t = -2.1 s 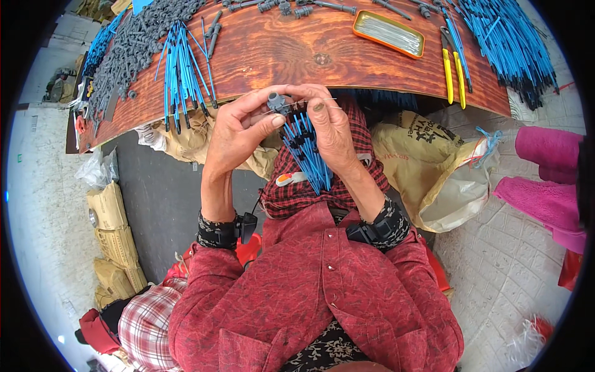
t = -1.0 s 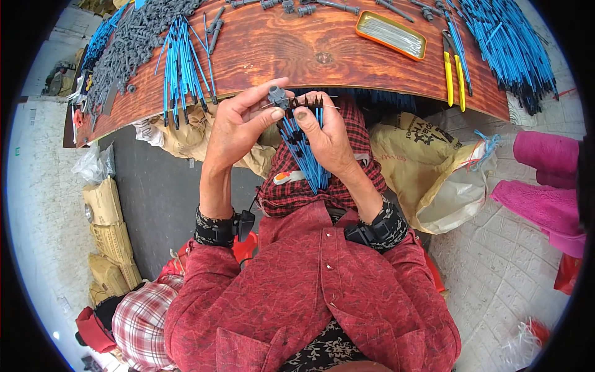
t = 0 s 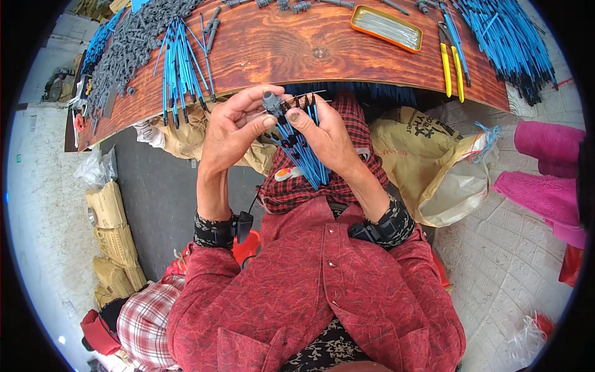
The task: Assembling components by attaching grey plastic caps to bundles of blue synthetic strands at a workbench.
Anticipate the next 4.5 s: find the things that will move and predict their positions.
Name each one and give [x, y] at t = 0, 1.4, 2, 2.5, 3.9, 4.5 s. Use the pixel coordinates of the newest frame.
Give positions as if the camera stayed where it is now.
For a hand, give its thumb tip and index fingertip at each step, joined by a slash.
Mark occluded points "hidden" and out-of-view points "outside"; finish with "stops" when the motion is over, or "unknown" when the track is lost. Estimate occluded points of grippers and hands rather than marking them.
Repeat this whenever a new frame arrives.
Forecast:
grey plastic cap: [272, 101] [287, 99] [286, 97] [296, 94] [287, 109] [296, 103]
left hand: [276, 120]/[278, 88] [286, 117]/[296, 88] [285, 118]/[293, 86] [294, 113]/[303, 86] [286, 126]/[292, 101] [293, 121]/[302, 97]
right hand: [292, 111]/[288, 101] [301, 114]/[301, 111] [298, 111]/[301, 108] [300, 114]/[308, 111] [298, 125]/[307, 121] [304, 117]/[307, 114]

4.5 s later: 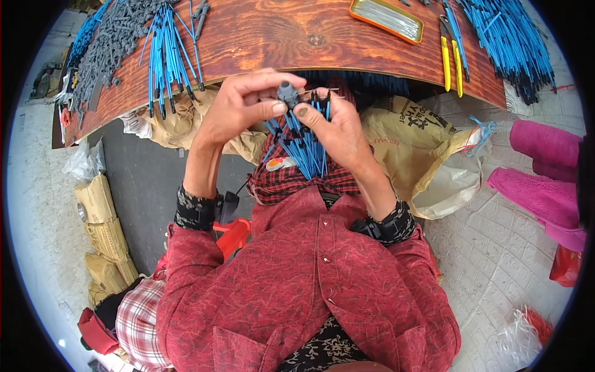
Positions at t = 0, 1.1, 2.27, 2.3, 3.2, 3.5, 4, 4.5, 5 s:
bundle of blue strands with black tips: [303, 141] [320, 129] [323, 130] [323, 131] [325, 129] [327, 130] [331, 138] [327, 131] [321, 134]
grey plastic cap: [288, 93] [318, 66] [322, 65] [322, 65] [316, 68] [321, 72] [346, 87] [347, 75] [339, 70]
left hand: [285, 113]/[295, 87] [313, 77]/[331, 55] [317, 82]/[333, 56] [317, 80]/[332, 55] [311, 82]/[309, 60] [316, 85]/[322, 65] [334, 106]/[342, 85] [339, 88]/[340, 77] [329, 81]/[331, 70]
right hand: [297, 108]/[300, 104] [324, 80]/[319, 72] [328, 81]/[323, 74] [328, 80]/[323, 73] [325, 82]/[320, 74] [329, 87]/[323, 79] [352, 101]/[341, 87] [353, 88]/[340, 81] [345, 83]/[335, 78]

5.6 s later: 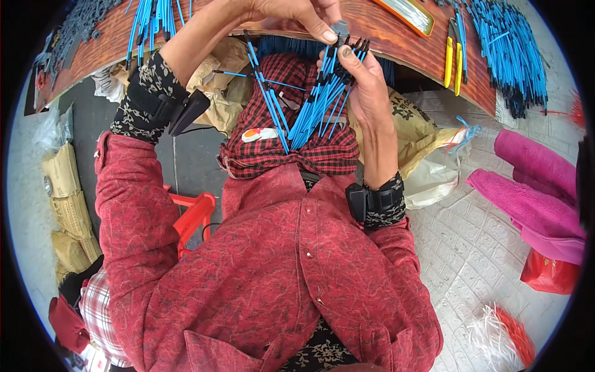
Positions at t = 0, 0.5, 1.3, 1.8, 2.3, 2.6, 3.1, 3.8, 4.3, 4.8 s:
bundle of blue strands with black tips: [320, 100] [333, 114] [321, 109] [319, 108] [322, 104] [325, 102] [329, 103] [332, 105] [333, 109] [330, 111]
grey plastic cap: [339, 31] [372, 65] [336, 59] [321, 54] [341, 48] [349, 45] [366, 50] [348, 55] [346, 62] [338, 60]
left hand: [330, 42]/[332, 32] [363, 73]/[359, 60] [318, 73]/[334, 53] [303, 67]/[321, 45] [321, 62]/[339, 35] [333, 60]/[347, 32] [349, 58]/[366, 39] [333, 67]/[354, 48] [329, 74]/[351, 53] [324, 75]/[343, 55]
right hand: [344, 48]/[335, 40] [374, 81]/[352, 65] [338, 77]/[331, 62] [327, 71]/[317, 55] [345, 63]/[335, 49] [355, 58]/[343, 49] [369, 63]/[356, 50] [353, 68]/[342, 53] [356, 75]/[333, 54] [341, 76]/[322, 51]

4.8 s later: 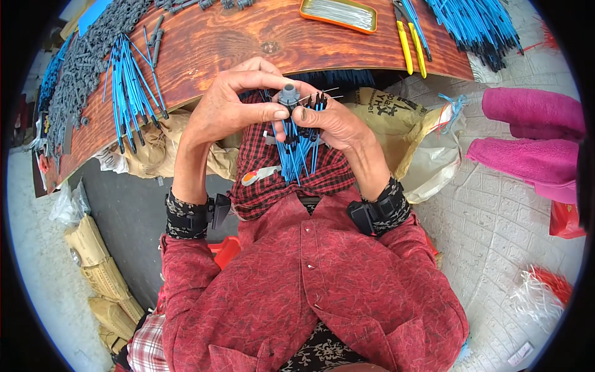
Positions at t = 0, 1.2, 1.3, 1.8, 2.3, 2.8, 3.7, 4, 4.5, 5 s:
grey plastic cap: [289, 96] [276, 92] [275, 92] [274, 91] [279, 99] [282, 94] [301, 83] [313, 81] [324, 86] [334, 87]
left hand: [282, 115]/[292, 90] [273, 110]/[281, 82] [273, 109]/[281, 81] [270, 110]/[280, 82] [270, 117]/[284, 88] [282, 117]/[291, 81] [300, 102]/[304, 68] [309, 98]/[318, 65] [311, 120]/[318, 70] [313, 120]/[322, 75]
right hand: [295, 112]/[276, 90] [295, 99]/[289, 91] [293, 100]/[289, 91] [286, 104]/[287, 93] [292, 105]/[289, 96] [296, 99]/[289, 92] [312, 87]/[295, 77] [322, 85]/[299, 77] [339, 92]/[309, 82] [349, 91]/[317, 85]

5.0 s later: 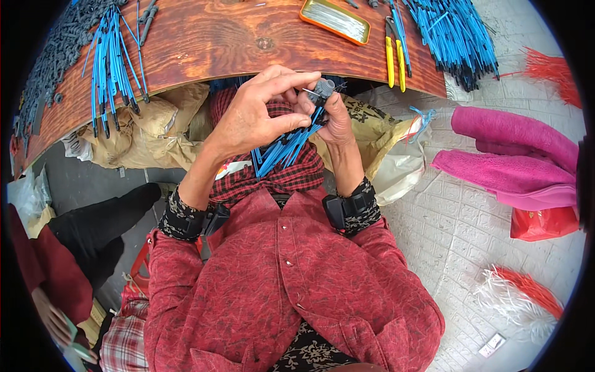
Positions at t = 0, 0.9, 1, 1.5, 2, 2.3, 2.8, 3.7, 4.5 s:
bundle of blue strands with black tips: [289, 143] [296, 139] [295, 139] [295, 137] [295, 137] [291, 142] [287, 144] [294, 154] [306, 173]
grey plastic cap: [323, 90] [326, 90] [327, 90] [314, 85] [303, 83] [321, 85] [327, 86] [339, 116] [359, 155]
left hand: [300, 120]/[317, 78] [228, 125]/[230, 125] [232, 118]/[234, 117] [260, 111]/[259, 111] [278, 101]/[276, 63] [224, 112]/[226, 107] [253, 90]/[232, 83] [234, 93]/[235, 94] [238, 113]/[238, 104]
right hand: [338, 96]/[306, 86] [343, 97]/[311, 84] [344, 97]/[312, 83] [332, 89]/[299, 76] [319, 89]/[288, 81] [337, 94]/[304, 81] [346, 95]/[313, 78] [357, 126]/[320, 107] [375, 170]/[337, 142]

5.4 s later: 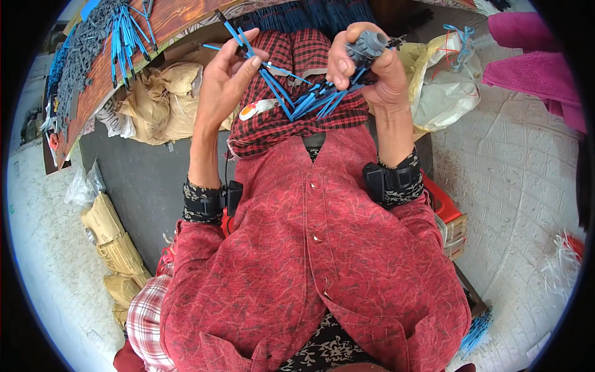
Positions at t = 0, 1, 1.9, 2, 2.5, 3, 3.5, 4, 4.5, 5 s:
bundle of blue strands with black tips: [323, 96] [312, 81] [304, 78] [305, 78] [302, 72] [298, 72] [300, 69] [306, 65] [297, 60] [301, 60]
grey plastic cap: [369, 46] [349, 27] [332, 23] [331, 22] [324, 17] [317, 15] [319, 13] outside outside outside
left hand: [261, 60]/[258, 36] [235, 72]/[171, 37] [251, 67]/[203, 17] [253, 64]/[214, 15] [248, 47]/[245, 18] [271, 44]/[270, 21] [281, 36]/[273, 9] [243, 17]/[248, 8] [276, 5]/[281, 3] outside
right hand: [394, 62]/[342, 36] [374, 37]/[318, 22] [356, 30]/[302, 22] [354, 29]/[301, 22] [345, 24]/[297, 18] [337, 19]/[293, 16] [336, 17]/[298, 11] [346, 4]/outside outside outside

